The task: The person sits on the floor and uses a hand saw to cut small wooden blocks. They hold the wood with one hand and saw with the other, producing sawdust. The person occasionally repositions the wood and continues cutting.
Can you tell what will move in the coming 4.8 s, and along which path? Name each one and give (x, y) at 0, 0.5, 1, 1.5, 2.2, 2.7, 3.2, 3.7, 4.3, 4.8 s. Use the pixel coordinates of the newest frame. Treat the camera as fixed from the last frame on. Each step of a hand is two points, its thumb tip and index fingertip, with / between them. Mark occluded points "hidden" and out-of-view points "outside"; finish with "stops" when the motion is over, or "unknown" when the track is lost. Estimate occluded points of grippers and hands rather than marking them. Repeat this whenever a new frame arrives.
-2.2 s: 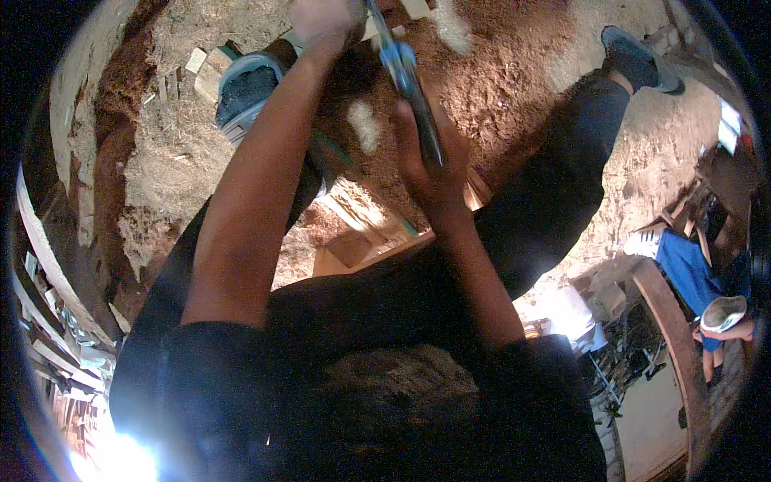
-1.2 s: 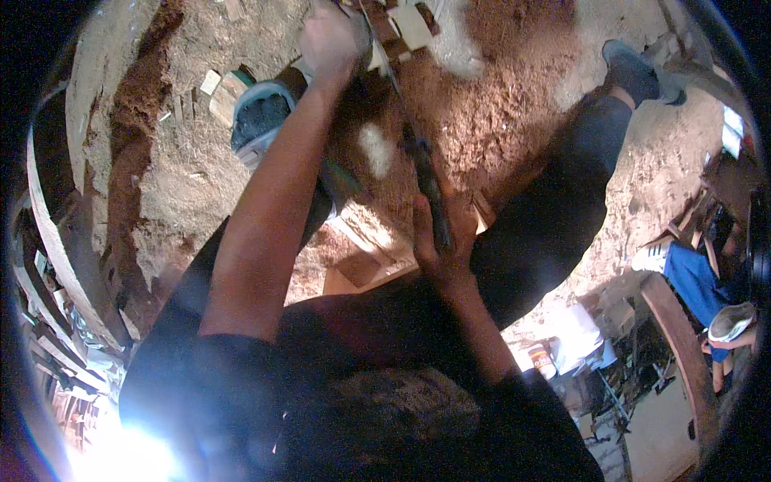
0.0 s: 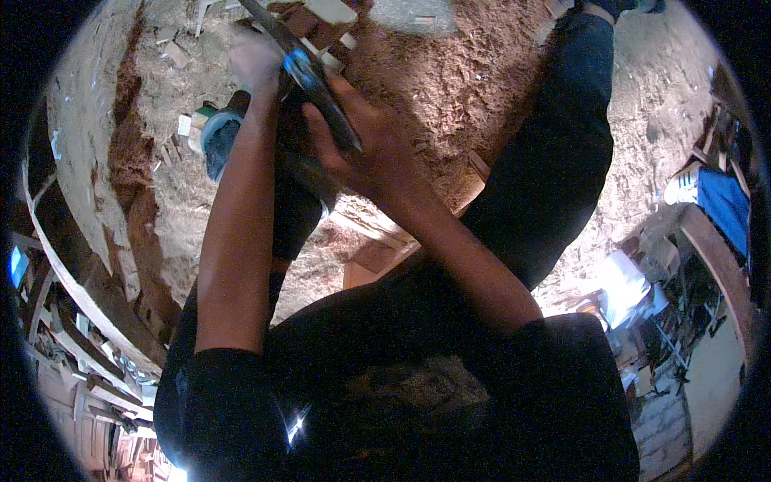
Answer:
hand saw with blue tie on handle: (293, 55) (322, 80) (357, 107) (311, 47) (317, 46) (337, 93) (321, 63) (346, 90) (331, 75) (343, 79)
wooden plank with notched end: (282, 55) (285, 62) (286, 65) (265, 81) (259, 87) (267, 87) (262, 83) (266, 82) (260, 88) (264, 90)
left hand: (267, 31)/(259, 41) (266, 30)/(257, 38) (271, 24)/(257, 28) (275, 19)/(266, 24) (271, 8)/(269, 25) (261, 16)/(261, 28) (264, 32)/(261, 39) (267, 14)/(266, 26) (283, 30)/(271, 22) (298, 51)/(285, 44)
right hand: (317, 126)/(325, 75) (345, 144)/(350, 103) (371, 145)/(379, 111) (327, 103)/(337, 104) (353, 92)/(367, 113) (354, 135)/(359, 95) (361, 129)/(368, 95) (368, 147)/(372, 117) (367, 140)/(371, 131) (374, 147)/(384, 145)

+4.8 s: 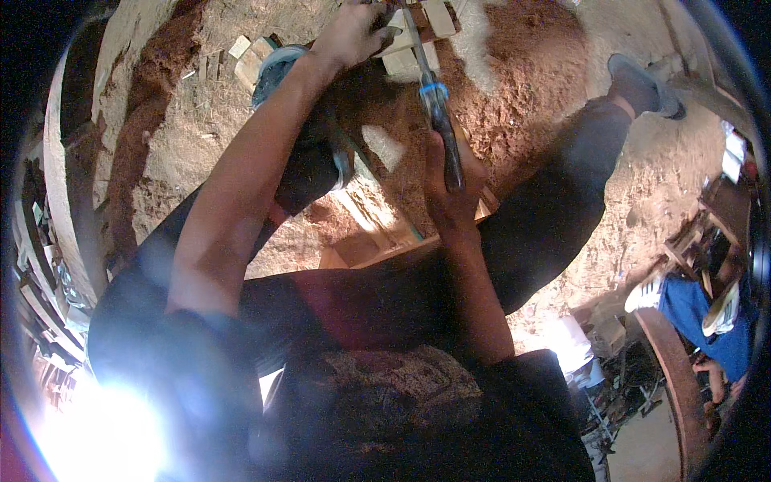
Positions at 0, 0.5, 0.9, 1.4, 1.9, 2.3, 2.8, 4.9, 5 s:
hand saw with blue tie on handle: (426, 72) (420, 81) (414, 73) (406, 12) (409, 60) (411, 77) (410, 48) (424, 40) (430, 39)
wooden plank with notched end: (337, 51) (341, 45) (352, 40) (356, 37) (352, 38) (352, 39) (340, 47) stops
left hand: (386, 34)/(378, 22) (370, 43)/(371, 31) (350, 52)/(358, 43) (343, 52)/(354, 39) (343, 44)/(346, 37) (345, 44)/(346, 38) (346, 52)/(345, 48) (393, 36)/(385, 24) (392, 40)/(385, 28)
right hand: (428, 137)/(431, 142) (425, 139)/(434, 119) (412, 143)/(430, 119) (392, 87)/(411, 56) (399, 131)/(415, 106) (404, 139)/(421, 112) (415, 121)/(422, 106) (427, 121)/(434, 96) (424, 115)/(432, 93)

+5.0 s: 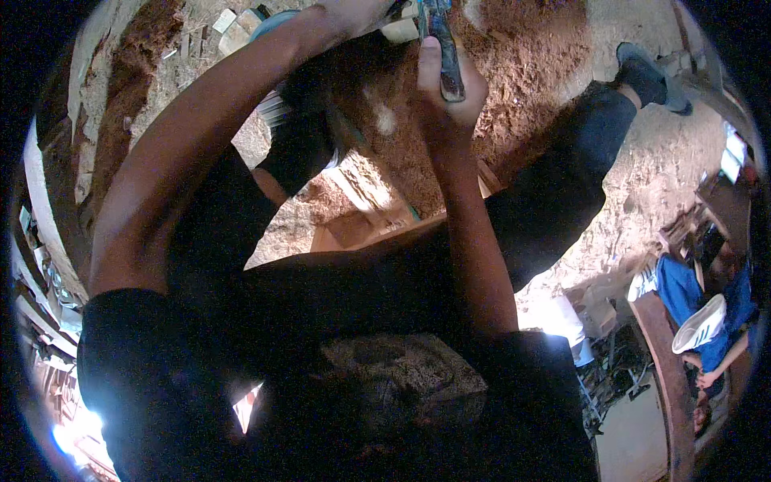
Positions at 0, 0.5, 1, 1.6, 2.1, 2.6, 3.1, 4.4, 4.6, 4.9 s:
hand saw with blue tie on handle: (434, 6) (419, 60) (417, 36) (427, 67) (426, 59) outside (417, 53) (416, 28) (424, 34) (436, 69)
wooden plank with notched end: (337, 17) (332, 11) (343, 9) (347, 8) (333, 7) (327, 10) (329, 12) (318, 11) (324, 10) (325, 9)
left hand: (390, 7)/outside (383, 4)/outside (355, 6)/outside (366, 6)/outside outside outside outside outside outside outside
right hand: (425, 86)/(433, 63) (414, 119)/(422, 103) (415, 92)/(435, 58) (422, 112)/(431, 83) (421, 111)/(428, 90) (411, 49)/(406, 63) (406, 124)/(423, 99) (411, 116)/(434, 85) (405, 107)/(439, 72) (408, 131)/(441, 97)

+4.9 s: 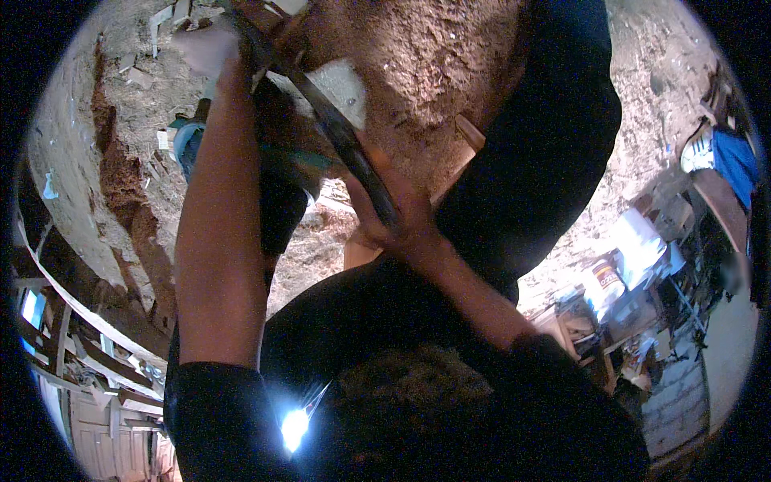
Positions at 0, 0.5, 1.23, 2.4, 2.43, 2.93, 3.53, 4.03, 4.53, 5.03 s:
hand saw with blue tie on handle: (310, 94) (270, 54) (270, 53) (306, 78) (272, 67) (306, 88) (291, 58) (284, 52) (297, 58) (346, 71)
wooden plank with notched end: (231, 75) (227, 79) (220, 77) (221, 83) (210, 91) (214, 84) (216, 78) (226, 76) (221, 95) (223, 98)
left hand: (210, 24)/(180, 46) (221, 11)/(186, 35) (218, 6)/(178, 32) (205, 17)/(171, 38) (202, 17)/(168, 38) (206, 16)/(173, 34) (211, 8)/(179, 22) (204, 12)/(176, 22) (240, 32)/(232, 10) (220, 35)/(209, 14)
right hand: (322, 170)/(334, 115) (301, 148)/(313, 91) (299, 128)/(308, 74) (319, 146)/(329, 95) (317, 150)/(327, 96) (361, 185)/(367, 146) (323, 130)/(331, 80) (325, 112)/(334, 83) (357, 95)/(357, 100) (439, 147)/(429, 165)

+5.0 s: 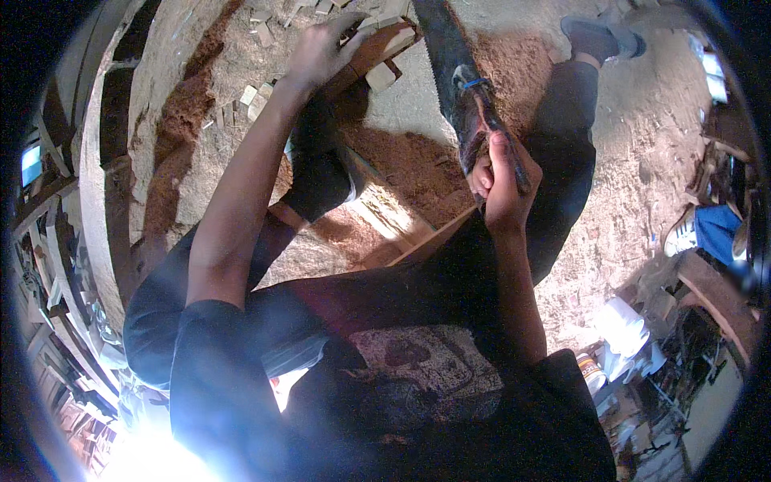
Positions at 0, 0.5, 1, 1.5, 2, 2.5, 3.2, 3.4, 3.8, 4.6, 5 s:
hand saw with blue tie on handle: (455, 70) (398, 66) (399, 59) (389, 44) (404, 96) (411, 122) (421, 127) (431, 115) (454, 103) (444, 105) (457, 94)
wooden plank with notched end: (337, 75) (325, 79) (334, 78) (327, 85) (325, 90) (322, 91) (324, 87) (324, 83) (345, 72) (341, 79) (341, 79)
small wooden offcuts: hidden hidden hidden hidden hidden hidden hidden hidden hidden (477, 28) (509, 19)
left hand: (365, 31)/(363, 15) (343, 27)/(335, 23) (354, 16)/(348, 36) (352, 22)/(334, 26) (354, 23)/(331, 21) (352, 24)/(329, 24) (379, 24)/(363, 23) (370, 17)/(357, 19) (372, 14)/(377, 16) (473, 30)/(475, 20) (495, 21)/(502, 8)
right hand: (494, 128)/(482, 146) (429, 117)/(424, 140) (417, 97)/(407, 120) (401, 72)/(395, 93) (419, 148)/(421, 147) (426, 185)/(435, 161) (451, 211)/(459, 193) (475, 203)/(481, 181) (487, 197)/(495, 171) (398, 186)/(411, 153) (499, 116)/(521, 92)

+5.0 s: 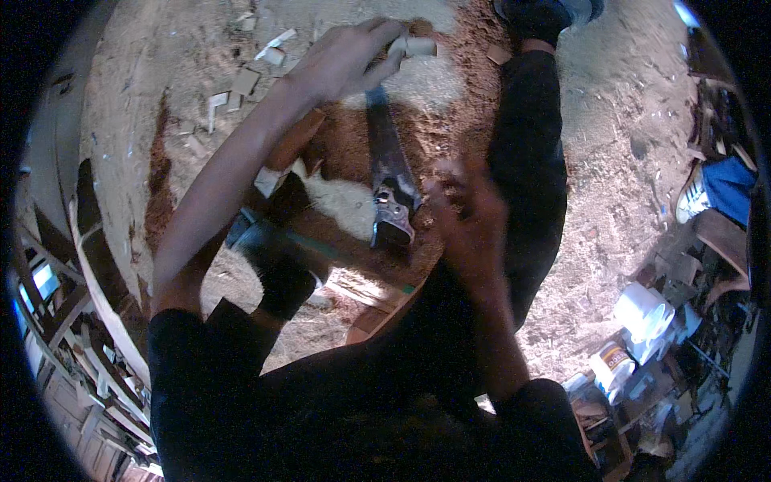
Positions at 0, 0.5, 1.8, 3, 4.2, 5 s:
hand saw with blue tie on handle: (388, 157) (388, 157) (388, 157) (388, 157) (394, 149) (396, 141)
small wooden offcuts: (412, 47) (196, 303) (289, 289) (287, 152) hidden hidden
left hand: (395, 58)/(400, 35) (202, 331)/(168, 312) (192, 235)/(251, 253) (203, 126)/(249, 107) (139, 426)/(125, 390) (75, 167)/(79, 144)
right hand: (420, 191)/(443, 146) (263, 297)/(222, 278) (278, 298)/(305, 302) (292, 174)/(301, 167) (397, 204)/(406, 197) (396, 198)/(404, 203)

